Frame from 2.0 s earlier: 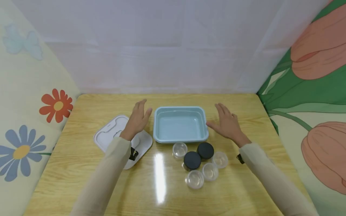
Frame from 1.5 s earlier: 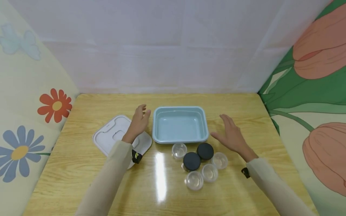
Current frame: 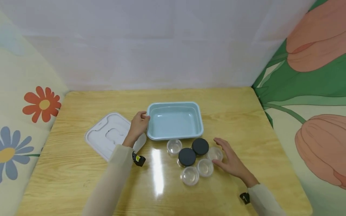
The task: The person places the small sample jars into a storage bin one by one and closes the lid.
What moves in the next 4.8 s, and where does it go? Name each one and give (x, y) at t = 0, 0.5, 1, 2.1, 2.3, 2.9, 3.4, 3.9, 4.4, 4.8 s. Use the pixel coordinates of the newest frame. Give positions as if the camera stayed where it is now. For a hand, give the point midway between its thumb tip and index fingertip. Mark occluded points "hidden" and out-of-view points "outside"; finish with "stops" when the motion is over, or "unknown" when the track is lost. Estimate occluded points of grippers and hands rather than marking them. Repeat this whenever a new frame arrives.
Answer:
clear plastic sample jar: (215, 155) (215, 155) (215, 156) (216, 153) (218, 150) (222, 138) (218, 128) (206, 121) (196, 119) (190, 115)
right hand: (208, 150) (207, 152) (207, 154) (208, 152) (211, 149) (215, 137) (211, 126) (198, 121) (187, 118) (182, 114)

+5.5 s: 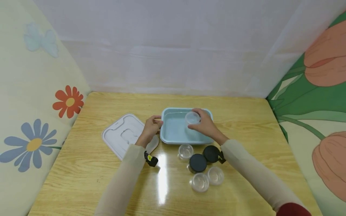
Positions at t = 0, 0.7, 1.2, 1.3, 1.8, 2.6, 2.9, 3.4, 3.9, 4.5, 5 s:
clear plastic sample jar: (192, 119) (180, 119) (175, 119) (174, 120) stops
right hand: (183, 118) (172, 119) (167, 119) (167, 120) (165, 121) (165, 121) (167, 121) (169, 120) (171, 120) (176, 121) (183, 123)

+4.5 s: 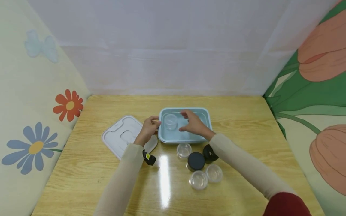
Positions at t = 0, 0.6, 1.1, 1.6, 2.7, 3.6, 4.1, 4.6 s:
right hand: (174, 120) (180, 122) (188, 125) (196, 129) (205, 144) (203, 151) stops

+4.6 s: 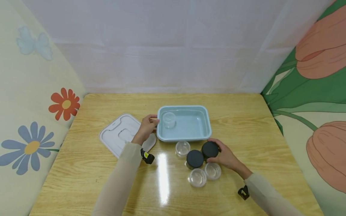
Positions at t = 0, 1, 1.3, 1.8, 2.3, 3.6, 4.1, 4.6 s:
black-lidded sample jar: (210, 151) (213, 149) (216, 147) (217, 140) (215, 136) (194, 124) (186, 124) (180, 126)
right hand: (201, 150) (205, 148) (207, 145) (209, 138) (206, 135) (185, 122) (178, 122) (171, 124)

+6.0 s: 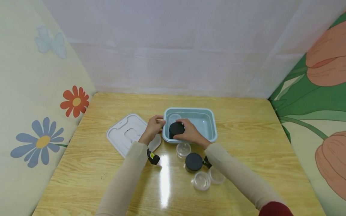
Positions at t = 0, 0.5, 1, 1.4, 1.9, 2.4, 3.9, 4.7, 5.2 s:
right hand: (169, 129) (168, 129) (170, 128) (175, 127) (182, 128) (190, 130) (210, 153) (209, 168) (207, 172)

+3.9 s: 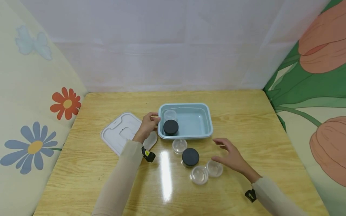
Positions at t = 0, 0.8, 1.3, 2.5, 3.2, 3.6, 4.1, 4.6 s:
clear plastic sample jar: (214, 168) (214, 168) (214, 168) (213, 161) (212, 157) (211, 152) (208, 143) (206, 136)
right hand: (207, 148) (206, 163) (204, 167) (205, 161) (205, 157) (203, 151) (201, 142) (198, 135)

